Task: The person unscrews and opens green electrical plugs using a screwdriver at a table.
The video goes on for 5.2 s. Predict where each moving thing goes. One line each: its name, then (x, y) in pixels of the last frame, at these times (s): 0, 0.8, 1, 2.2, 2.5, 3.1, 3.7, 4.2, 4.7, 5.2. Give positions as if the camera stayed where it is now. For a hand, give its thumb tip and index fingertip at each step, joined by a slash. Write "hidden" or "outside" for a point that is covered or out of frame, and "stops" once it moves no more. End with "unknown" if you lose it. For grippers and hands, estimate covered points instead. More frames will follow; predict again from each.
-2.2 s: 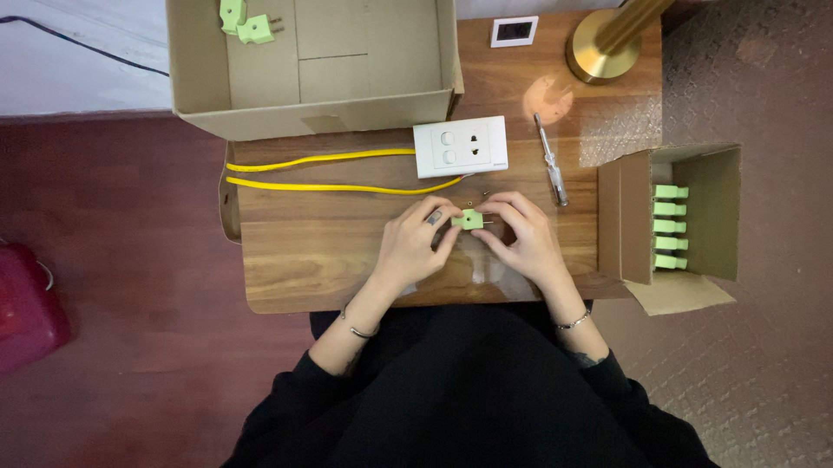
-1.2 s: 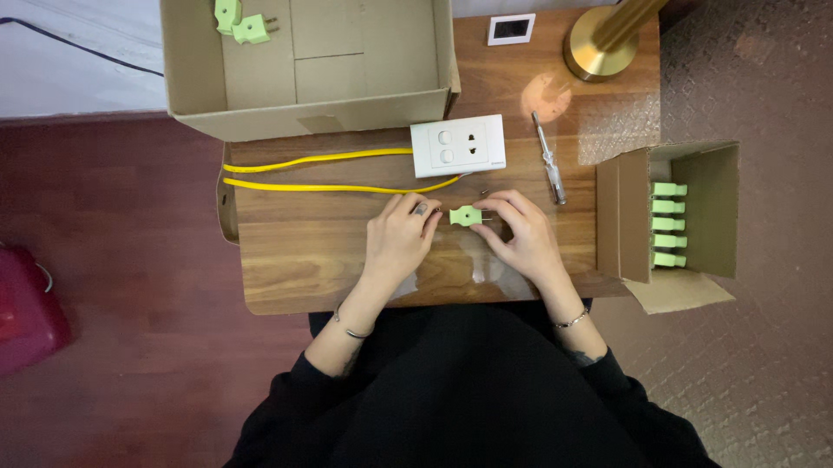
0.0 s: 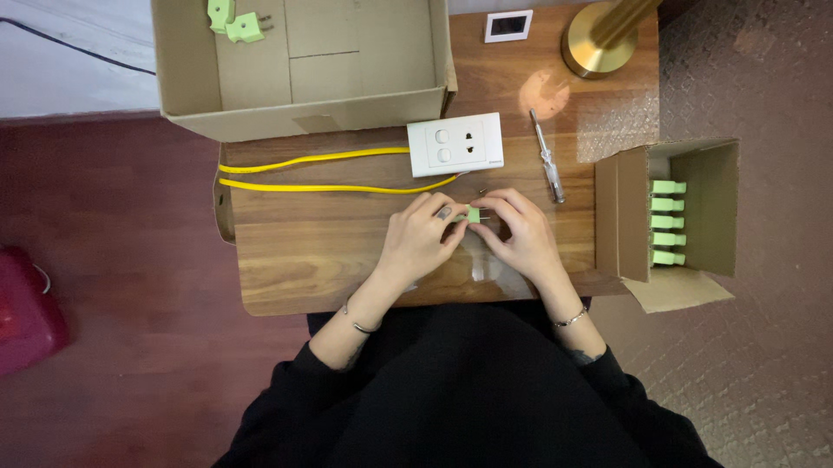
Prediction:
green electrical plug: (471, 214) (468, 213) (461, 207) (463, 203) (464, 204) (465, 200) (455, 191) (458, 190) (457, 184) (459, 183)
clear-handled screwdriver: (545, 157) (545, 157) (545, 157) (545, 157) (545, 157) (548, 157) (555, 198) (509, 217) stops
small metal screw: (482, 192) hidden hidden (469, 215) (467, 212) hidden hidden hidden hidden hidden
left hand: (464, 225)/(463, 216) (455, 223)/(461, 210) (461, 224)/(457, 205) (470, 218)/(469, 207) (469, 217)/(468, 206) (465, 214)/(463, 201) (457, 206)/(452, 194) (458, 206)/(455, 195) (458, 199)/(454, 189) (458, 199)/(453, 187)
right hand: (474, 225)/(474, 206) (491, 207)/(480, 196) (489, 195)/(484, 192) (469, 205)/(470, 207) (474, 207)/(474, 200) (545, 182)/(563, 168) (566, 210)/(570, 202) (525, 230)/(528, 222) (525, 226)/(527, 217) (519, 230)/(520, 217)

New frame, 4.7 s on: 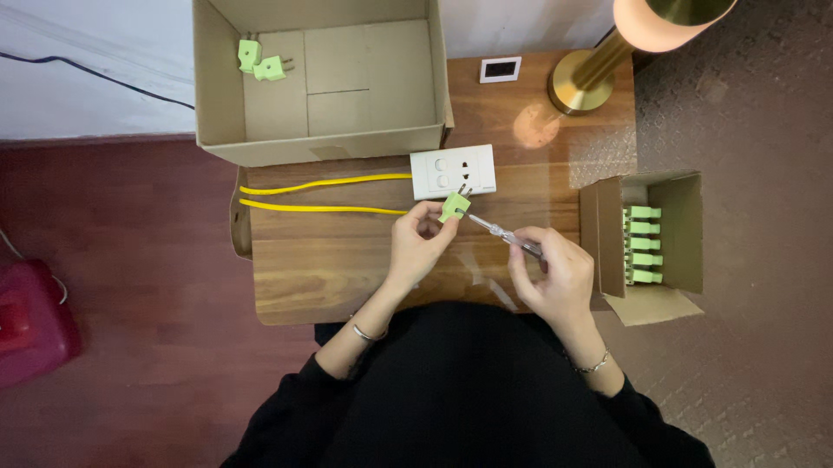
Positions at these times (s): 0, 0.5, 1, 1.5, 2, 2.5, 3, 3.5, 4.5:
clear-handled screwdriver: (500, 233) (496, 232) (494, 232) (491, 228) (490, 225) stops
right hand: (513, 245)/(514, 237) (507, 249)/(508, 237) (505, 246)/(505, 234) (498, 241)/(504, 228) (501, 235)/(504, 219) (498, 235)/(499, 218) (495, 232)/(503, 211) (494, 238)/(495, 225) (495, 233)/(497, 227)

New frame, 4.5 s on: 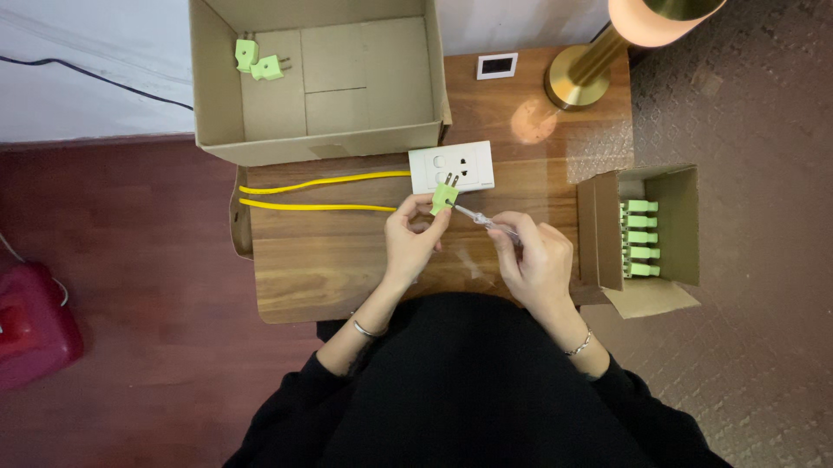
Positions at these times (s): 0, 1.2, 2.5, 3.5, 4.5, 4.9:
right hand: (493, 229)/(495, 223) (495, 232)/(492, 226) (491, 231)/(508, 224) (498, 237)/(497, 229) (488, 224)/(509, 238) (499, 219)/(518, 237)

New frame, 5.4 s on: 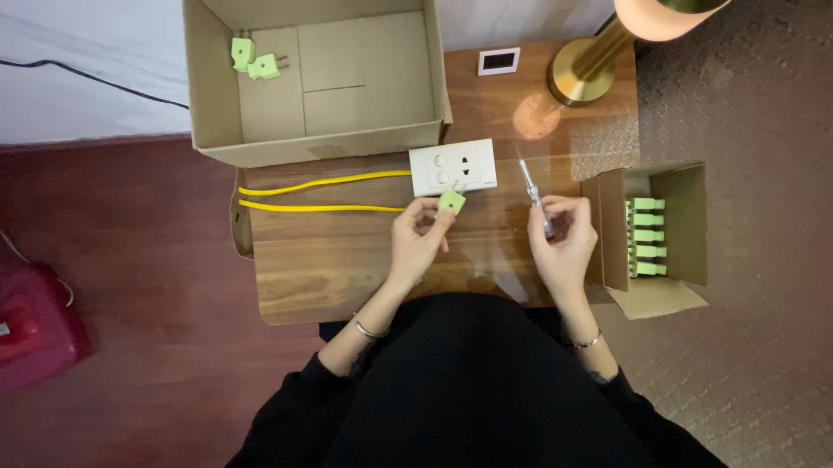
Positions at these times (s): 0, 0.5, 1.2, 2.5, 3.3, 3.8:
green electrical plug: (452, 202) (597, 229) hidden hidden hidden hidden
green electrical plug: (264, 66) (264, 66) (264, 66) (277, 64) (443, 181) (468, 219)
clear-handled screwdriver: (534, 192) (513, 191) (520, 198) stops
left hand: (450, 211)/(447, 203) (589, 239)/(595, 225) (642, 211)/(645, 214) (265, 70)/(276, 58) (446, 197)/(444, 170) (469, 231)/(474, 210)
right hand: (535, 208)/(550, 212) (520, 214)/(534, 207) (542, 210)/(546, 217) (544, 198)/(545, 210) (538, 198)/(539, 206) (530, 203)/(531, 202)

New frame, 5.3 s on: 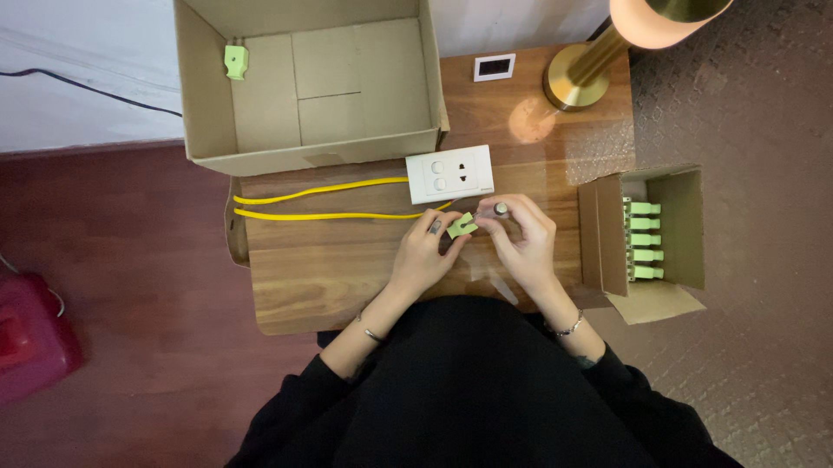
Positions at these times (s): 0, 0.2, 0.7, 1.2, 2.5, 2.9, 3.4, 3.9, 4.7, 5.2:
clear-handled screwdriver: (488, 213) (484, 214) (482, 213) (479, 219) (475, 231) (470, 223) (471, 221) (480, 226) (471, 228) (472, 221)
right hand: (476, 216)/(481, 206) (472, 217)/(476, 207) (471, 217)/(475, 205) (464, 222)/(466, 214) (457, 245)/(468, 222) (482, 221)/(455, 219) (468, 226)/(462, 219) (460, 229)/(479, 218) (452, 238)/(461, 214) (484, 215)/(452, 211)

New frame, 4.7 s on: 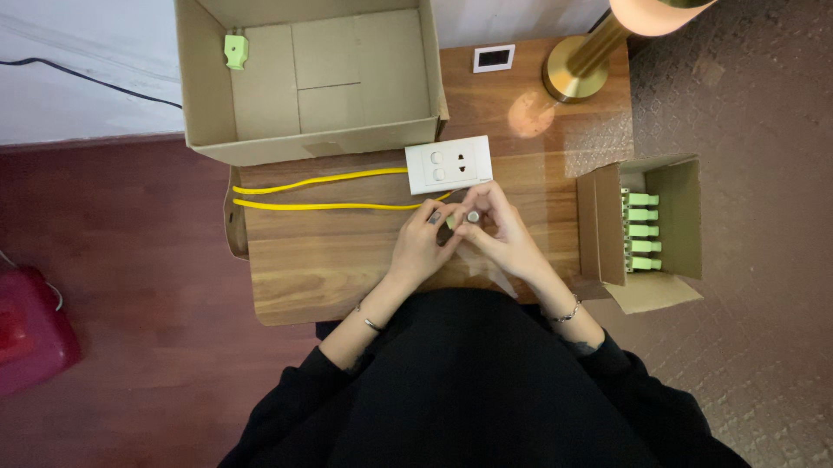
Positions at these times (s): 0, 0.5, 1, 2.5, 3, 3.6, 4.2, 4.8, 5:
clear-handled screwdriver: (470, 217) (470, 210) (469, 215) (526, 170) stops
right hand: (451, 227)/(459, 203) (482, 204)/(451, 200) (452, 222)/(462, 208) (531, 199)/(532, 194) (509, 208)/(501, 202) (475, 232)/(474, 213) (472, 240)/(472, 218) (484, 216)/(486, 196) (487, 215)/(482, 202)

